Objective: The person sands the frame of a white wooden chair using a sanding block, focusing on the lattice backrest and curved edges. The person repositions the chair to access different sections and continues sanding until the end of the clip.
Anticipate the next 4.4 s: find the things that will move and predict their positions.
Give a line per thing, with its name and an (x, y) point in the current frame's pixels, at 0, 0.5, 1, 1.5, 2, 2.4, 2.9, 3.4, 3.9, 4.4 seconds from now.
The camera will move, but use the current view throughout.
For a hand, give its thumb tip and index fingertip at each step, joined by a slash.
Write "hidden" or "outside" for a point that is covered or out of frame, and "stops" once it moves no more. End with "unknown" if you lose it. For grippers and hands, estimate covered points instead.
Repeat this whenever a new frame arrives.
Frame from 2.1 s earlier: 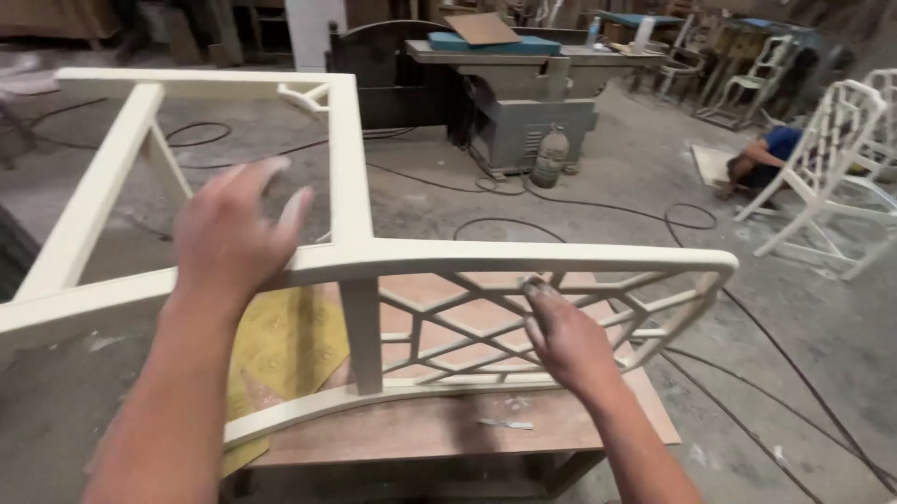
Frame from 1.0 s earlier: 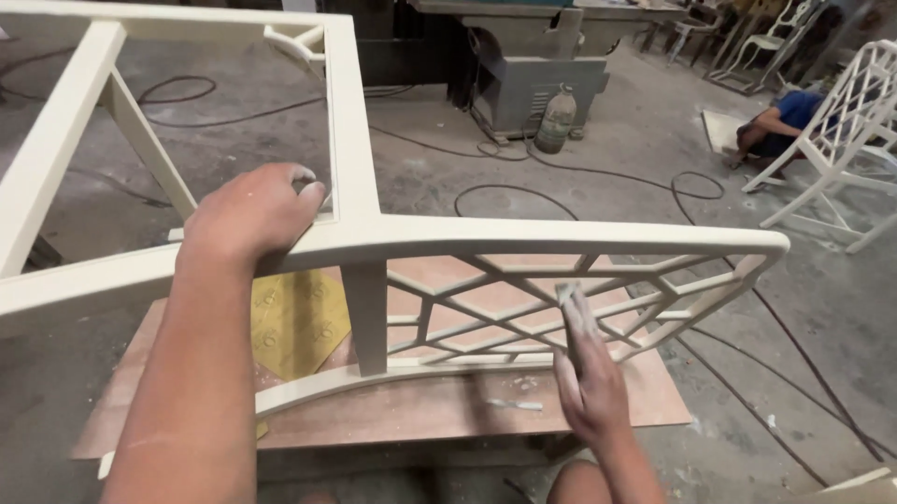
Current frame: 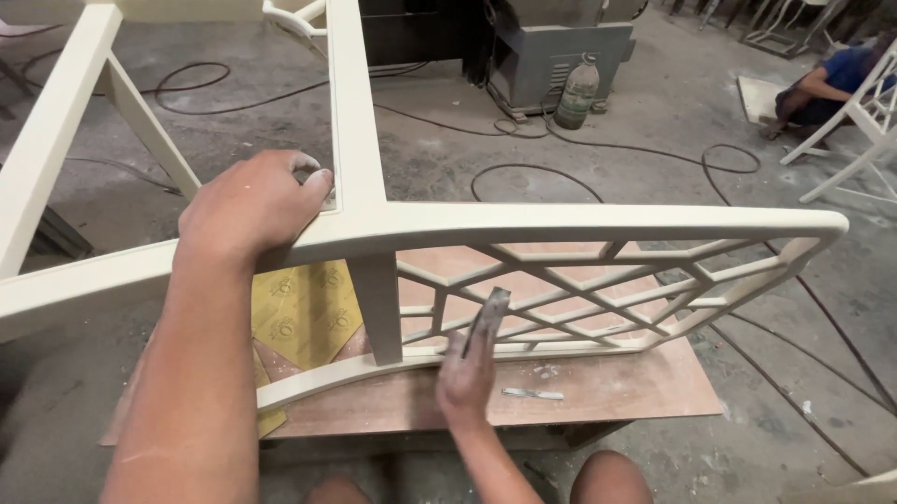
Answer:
folded gray sandpaper: (491, 312) (453, 321) (514, 348) (530, 326) (532, 326) (539, 383) (552, 375) (527, 327) (522, 322) (517, 324)
left hand: (314, 177)/(315, 198) (304, 189)/(322, 196) (298, 187)/(314, 209) (302, 186)/(321, 193) (297, 187)/(317, 204) (300, 187)/(324, 193) (298, 191)/(320, 199) (297, 189)/(319, 194) (299, 187)/(316, 172) (301, 187)/(315, 170)
right hand: (457, 333)/(501, 300) (434, 335)/(467, 293) (510, 379)/(507, 336) (516, 328)/(530, 341) (521, 327)/(536, 316) (517, 369)/(554, 355) (540, 373)/(544, 384) (515, 322)/(525, 319) (511, 315)/(521, 316) (508, 319)/(521, 319)

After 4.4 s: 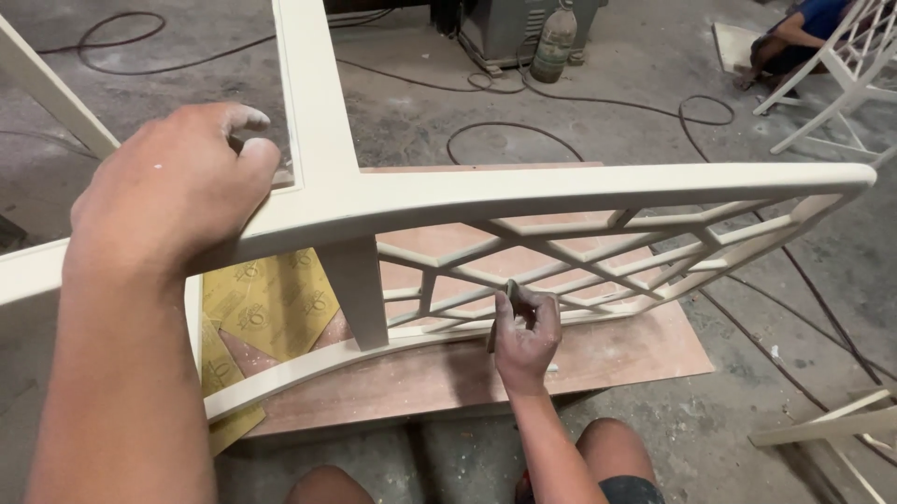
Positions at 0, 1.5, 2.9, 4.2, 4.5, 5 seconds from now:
folded gray sandpaper: (512, 301) (481, 318) (464, 297) (557, 309) stops
right hand: (502, 297)/(515, 295) (478, 310)/(480, 299) (458, 299)/(459, 275) (555, 276)/(564, 306) (554, 273)/(558, 299) (552, 269)/(566, 311)

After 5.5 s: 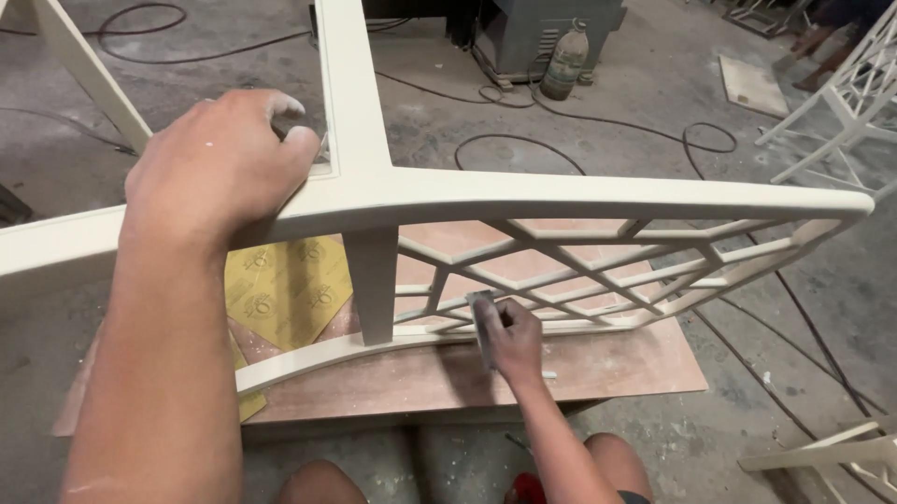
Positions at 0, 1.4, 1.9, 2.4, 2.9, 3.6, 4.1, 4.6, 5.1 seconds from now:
folded gray sandpaper: (481, 326) (457, 324) (453, 320) (443, 333) (460, 327) (497, 325) (503, 323) (508, 322) (521, 337)
left hand: (286, 141)/(306, 134) (286, 140)/(296, 156) (293, 147)/(305, 162) (297, 134)/(297, 156) (312, 131)/(303, 142) (272, 142)/(288, 165) (269, 150)/(281, 172) stops
right hand: (483, 300)/(501, 332) (457, 318)/(459, 339) (445, 314)/(453, 327) (440, 322)/(454, 345) (463, 307)/(465, 322) (500, 295)/(515, 329) (500, 295)/(504, 323) (506, 299)/(529, 334) (517, 318)/(532, 346)

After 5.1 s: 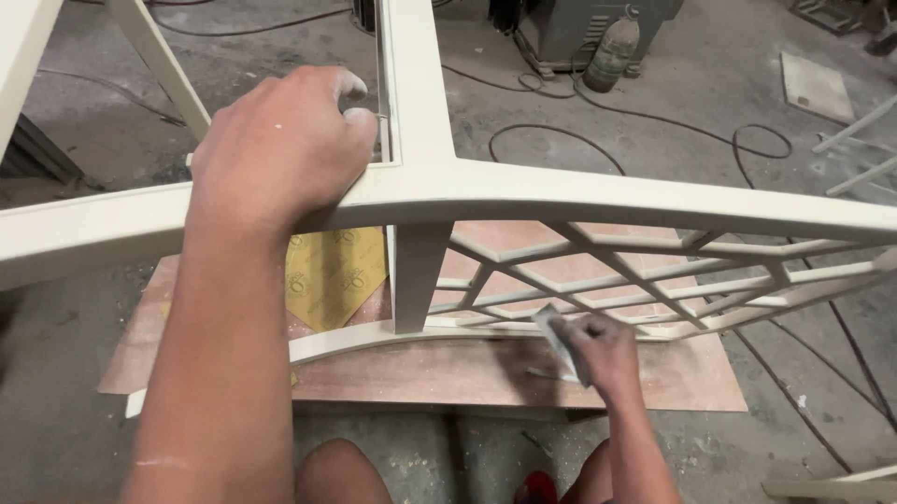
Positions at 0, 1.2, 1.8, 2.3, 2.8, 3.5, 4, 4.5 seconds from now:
folded gray sandpaper: (558, 339) (485, 338) (484, 335) (452, 344) (464, 353) (519, 403) (522, 404) (489, 321)
left hand: (327, 128)/(339, 153) (341, 124)/(343, 149) (341, 128)/(343, 148) (345, 126)/(346, 151) (346, 124)/(348, 142) (362, 127)/(372, 56) (524, 429)/(520, 370) (500, 331)/(487, 287)
right hand: (555, 319)/(569, 349) (485, 331)/(476, 347) (467, 331)/(486, 346) (458, 335)/(465, 319) (463, 352)/(468, 334) (522, 393)/(516, 386) (532, 416)/(532, 419) unknown

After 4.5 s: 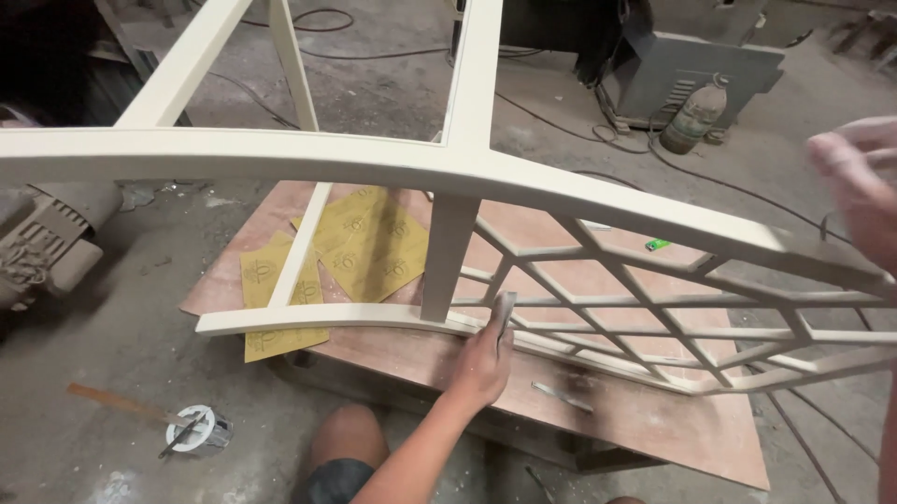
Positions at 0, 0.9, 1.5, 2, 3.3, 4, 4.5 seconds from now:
folded gray sandpaper: (503, 318) (510, 312) (536, 319) (531, 315) (509, 326) (498, 330) (498, 329)
left hand: (511, 328)/(507, 287) (517, 326)/(505, 288) (541, 328)/(535, 297) (532, 322)/(531, 294) (512, 344)/(516, 308) (503, 344)/(503, 313) (496, 342)/(500, 311)

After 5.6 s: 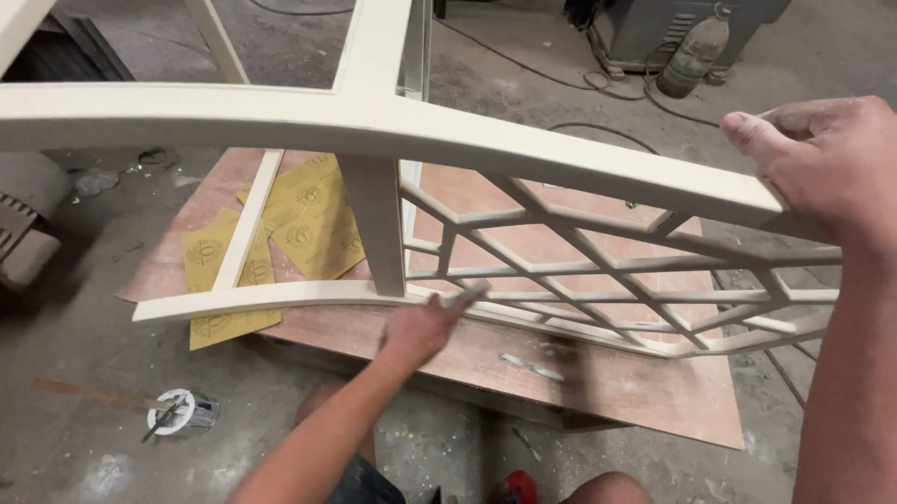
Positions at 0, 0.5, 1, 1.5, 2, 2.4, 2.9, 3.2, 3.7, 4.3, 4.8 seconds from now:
folded gray sandpaper: (469, 297) (471, 303) (450, 301) (484, 298) (463, 292) (471, 292) (473, 296) (475, 293) (482, 301) (489, 309) (508, 312)
left hand: (440, 313)/(483, 284) (456, 316)/(484, 289) (450, 318)/(468, 283) (478, 329)/(491, 287) (473, 313)/(465, 285) (484, 315)/(476, 285) (485, 320)/(479, 286) (487, 320)/(480, 282) (484, 321)/(484, 282) (491, 322)/(490, 275) (524, 335)/(505, 285)
right hand: (729, 118)/(761, 172) (729, 116)/(760, 173) (730, 114)/(748, 155) (728, 114)/(747, 138) (729, 118)/(748, 143) (731, 121)/(740, 150) (736, 122)/(742, 148) (738, 122)/(742, 147) (733, 120)/(742, 143) (738, 122)/(745, 146) (739, 122)/(751, 148)

